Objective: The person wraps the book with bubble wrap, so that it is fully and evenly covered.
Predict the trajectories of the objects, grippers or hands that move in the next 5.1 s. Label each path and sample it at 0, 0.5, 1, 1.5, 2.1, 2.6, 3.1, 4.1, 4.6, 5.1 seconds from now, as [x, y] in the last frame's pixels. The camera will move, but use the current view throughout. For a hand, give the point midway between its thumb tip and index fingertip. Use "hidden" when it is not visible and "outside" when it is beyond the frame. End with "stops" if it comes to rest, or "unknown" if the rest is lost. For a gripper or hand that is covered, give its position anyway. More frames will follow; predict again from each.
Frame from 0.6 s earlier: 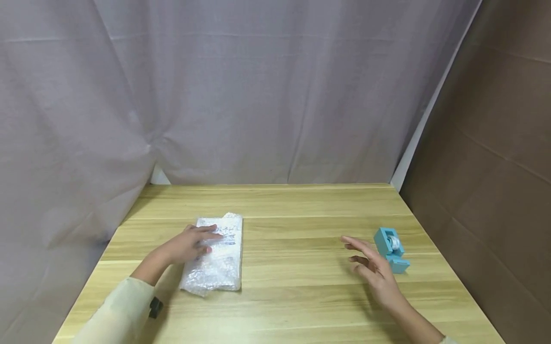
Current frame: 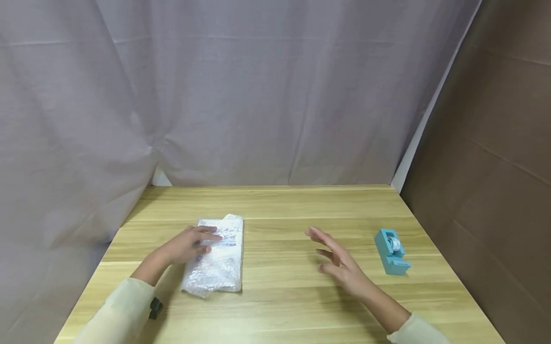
strip of clear tape: [308, 234] [290, 231] [273, 233] [251, 235] [229, 241] [220, 244] [215, 243] [211, 244] hidden hidden
left hand: [226, 242] [225, 242] [224, 241] [223, 241] [224, 241] [224, 241] [223, 241] [216, 236] [215, 233] [213, 241]
right hand: [322, 245] [301, 243] [286, 243] [266, 246] [243, 251] [233, 255] [228, 253] [223, 256] [217, 258] [209, 263]

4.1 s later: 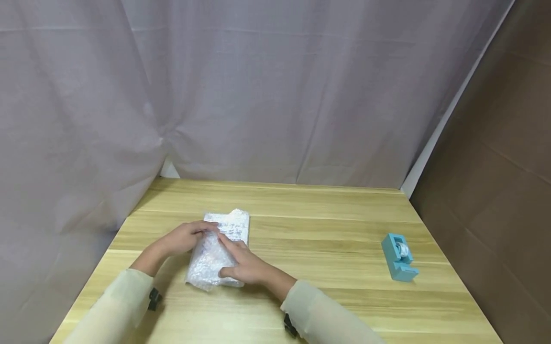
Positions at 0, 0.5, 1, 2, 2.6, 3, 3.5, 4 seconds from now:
right hand: [229, 251] [222, 253] [214, 257] [216, 258] [219, 254] stops

